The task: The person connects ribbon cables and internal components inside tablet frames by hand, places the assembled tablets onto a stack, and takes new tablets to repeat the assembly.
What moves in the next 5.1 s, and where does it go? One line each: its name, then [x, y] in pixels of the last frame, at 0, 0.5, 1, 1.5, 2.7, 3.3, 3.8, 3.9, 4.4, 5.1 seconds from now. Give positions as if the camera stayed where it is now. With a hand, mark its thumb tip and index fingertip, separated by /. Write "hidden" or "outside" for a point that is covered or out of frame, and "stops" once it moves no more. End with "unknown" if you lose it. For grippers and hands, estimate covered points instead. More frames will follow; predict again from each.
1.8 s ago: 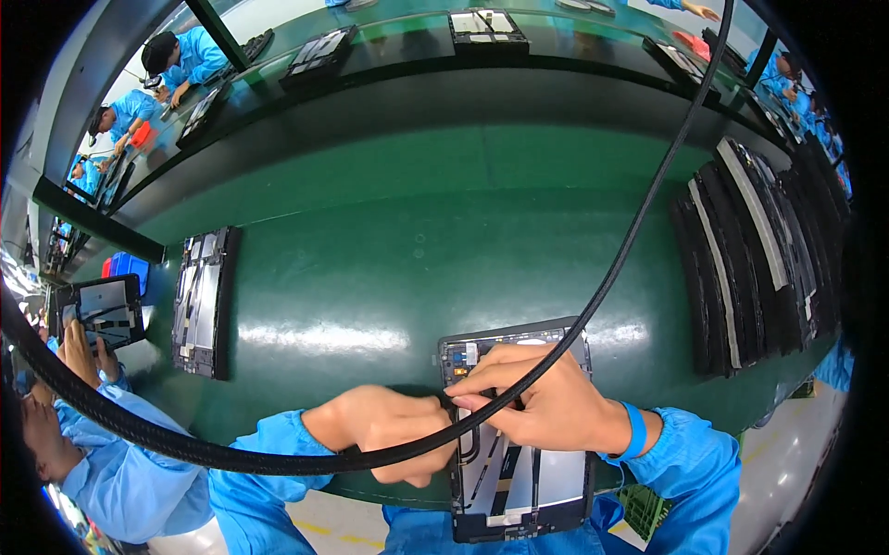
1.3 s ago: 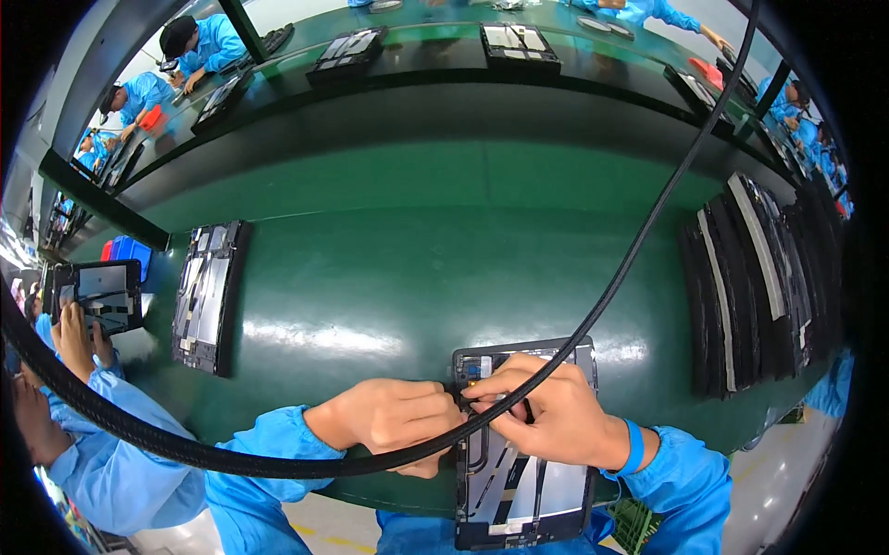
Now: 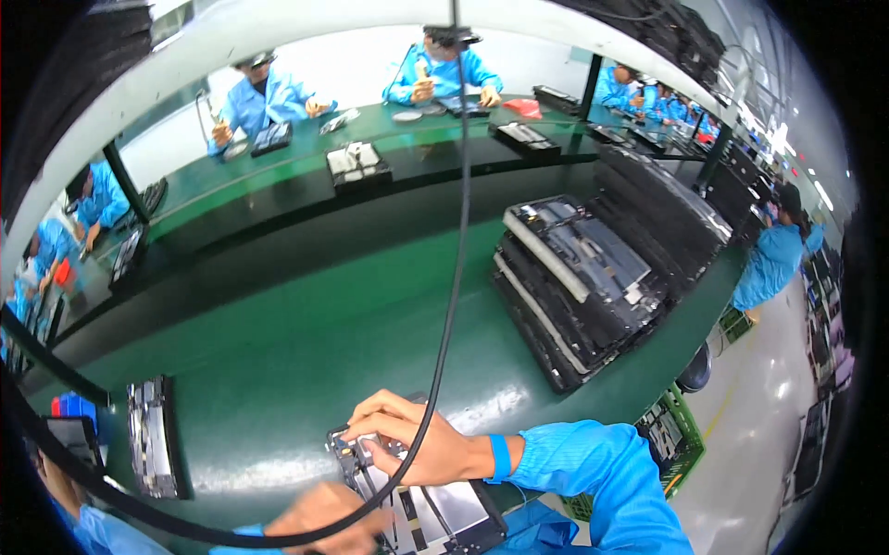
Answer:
black open tablet frame with ribbon cables: [417, 493] [388, 453] [286, 264] [118, 489] stops
black open tablet frame with ribbon cables: [581, 254] [569, 251] [572, 242] [466, 371] [427, 474] stops
left hand: [360, 530]/[384, 518] [433, 542]/[448, 512] [285, 319]/[290, 296] [328, 410]/[319, 374] [369, 466]/[385, 407] [370, 464]/[391, 409] [368, 465]/[387, 403] [367, 464]/[383, 400] [360, 475]/[369, 464] [360, 490]/[372, 468]
right hand: [367, 447]/[345, 436] [583, 335]/[606, 285] [611, 309]/[618, 263] [485, 446]/[454, 443] [402, 428]/[406, 423] [416, 436]/[422, 429] [426, 446]/[427, 439] [424, 445]/[425, 438] [428, 448]/[429, 441] [424, 441]/[424, 434]

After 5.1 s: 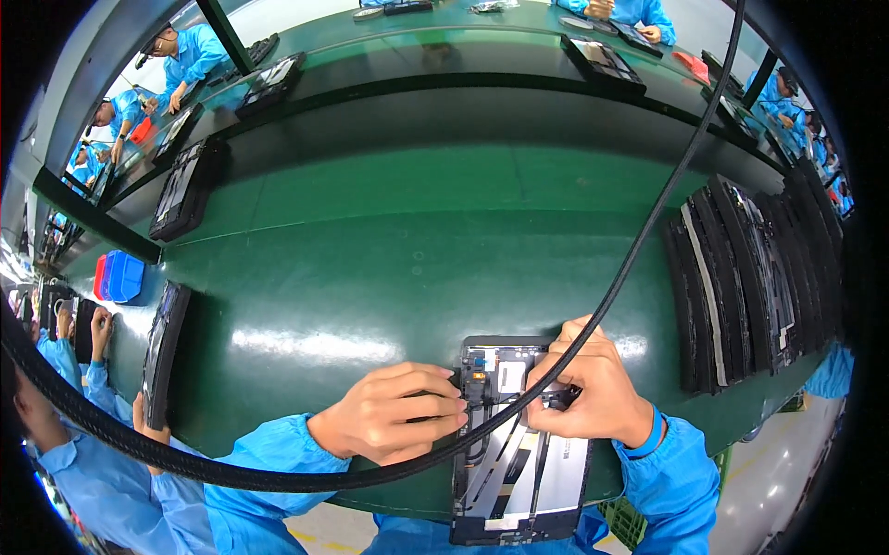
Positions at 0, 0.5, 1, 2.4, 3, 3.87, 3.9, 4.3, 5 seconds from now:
left hand: [434, 435]/[462, 416] [424, 430]/[468, 418] [433, 422]/[469, 412] [434, 430]/[456, 406] [439, 408]/[457, 401] [457, 417]/[476, 405] [457, 416]/[479, 404] [480, 437]/[510, 424] [533, 484]/[562, 456]
right hand: [533, 400]/[540, 395] [534, 393]/[541, 386] [535, 410]/[539, 403] [524, 413]/[532, 406] [525, 411]/[530, 401] [547, 386]/[549, 379] [548, 386]/[550, 379] [561, 395]/[569, 387] [580, 400]/[597, 395]

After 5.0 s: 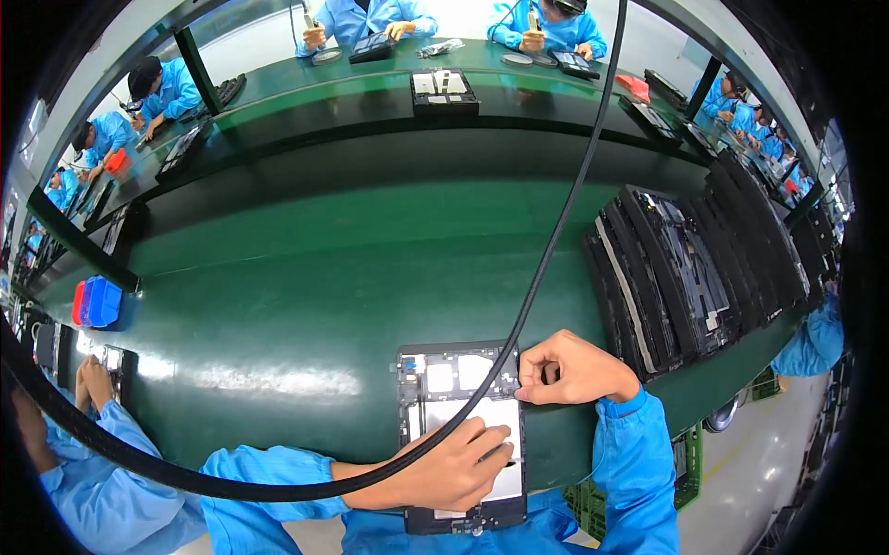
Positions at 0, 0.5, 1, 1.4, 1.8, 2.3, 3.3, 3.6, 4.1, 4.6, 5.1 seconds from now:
left hand: [484, 480]/[507, 452] [476, 470]/[503, 435] [485, 459]/[502, 429] [484, 455]/[490, 431] [484, 455]/[490, 429] [488, 453]/[486, 427] [488, 451]/[471, 447] [489, 454]/[476, 443] [456, 429]/[462, 409] [401, 503]/[403, 486] [405, 520]/[403, 488]
right hand: [517, 400]/[534, 394] [522, 403]/[535, 401] [521, 407]/[535, 404] [497, 385]/[506, 379] [486, 384]/[490, 374] [485, 383]/[490, 372] [513, 401]/[487, 342] [508, 403]/[489, 347] [518, 384]/[497, 329] [443, 477]/[433, 465] [448, 462]/[426, 453]

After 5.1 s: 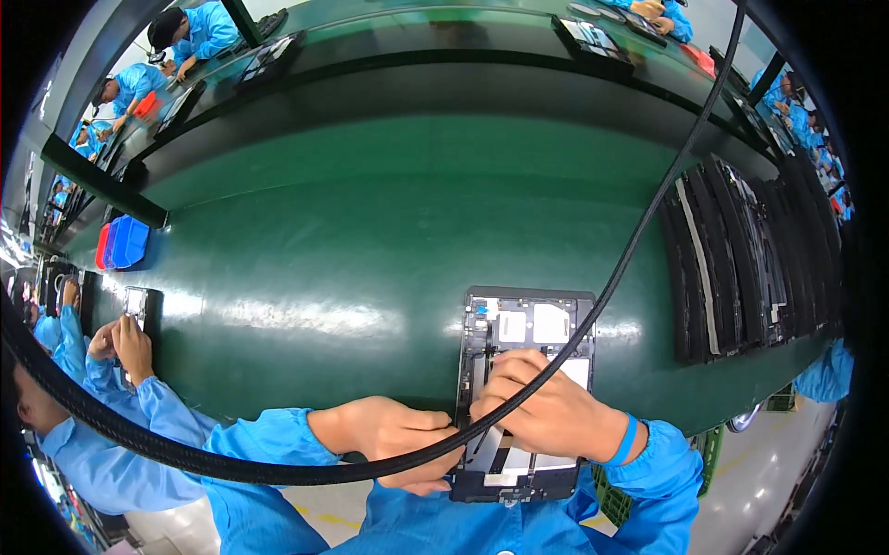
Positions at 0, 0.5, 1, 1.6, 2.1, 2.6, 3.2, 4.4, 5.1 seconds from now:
left hand: [447, 484]/[449, 448] [443, 493]/[442, 451] [458, 461]/[444, 422] [459, 445]/[449, 414] [458, 446]/[443, 417] [452, 428]/[455, 401] [466, 401]/[453, 379] [463, 404]/[461, 374] [453, 384]/[472, 358]
right hand: [499, 422]/[480, 411] [476, 404]/[481, 393] [480, 386]/[482, 377] [481, 384]/[486, 376] [480, 382]/[485, 374] [476, 369]/[479, 361] [487, 354]/[482, 340] [492, 349]/[491, 341] [497, 350]/[492, 335]

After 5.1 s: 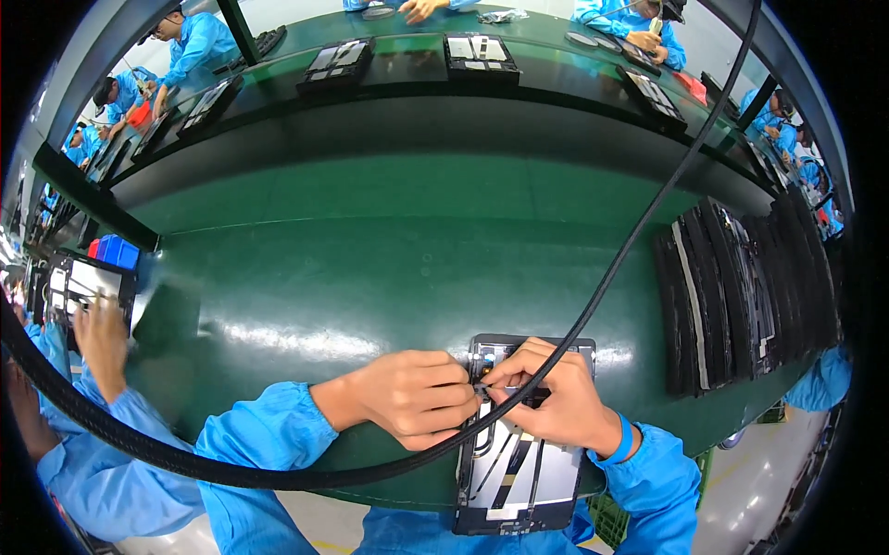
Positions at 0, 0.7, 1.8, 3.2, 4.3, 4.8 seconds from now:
black open tablet frame with ribbon cables: [524, 434] [500, 427] [122, 338] stops
black open tablet frame with ribbon cables: [743, 284] [743, 284] [751, 277] [538, 415] [537, 406] [535, 406]
left hand: [454, 425]/[473, 401] [457, 514]/[504, 513] [489, 262]/[504, 218] [460, 385]/[492, 306] [471, 385]/[504, 308] [463, 408]/[475, 382]
right hand: [497, 393]/[493, 380] [560, 362]/[571, 326] [739, 351]/[763, 311] [517, 347]/[520, 334] [523, 373]/[535, 366] [526, 383]/[532, 373]

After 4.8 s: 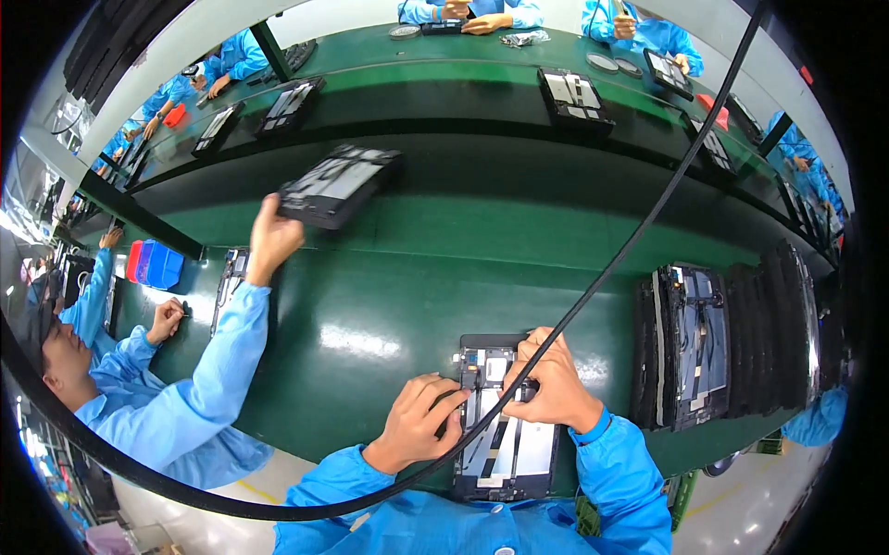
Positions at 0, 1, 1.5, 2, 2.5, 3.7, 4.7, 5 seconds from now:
left hand: [454, 411]/[465, 392] [479, 432]/[497, 412] [502, 450]/[516, 434] [513, 440]/[520, 421] [523, 435]/[512, 432] [519, 433]/[518, 427] [517, 419]/[518, 416] [514, 425]/[514, 418]
right hand: [507, 397]/[513, 389] [533, 389]/[544, 389] [544, 395]/[557, 392] [546, 396]/[560, 392] [549, 400]/[560, 394] [534, 378]/[539, 370] [528, 374]/[530, 350] [541, 396]/[543, 330]

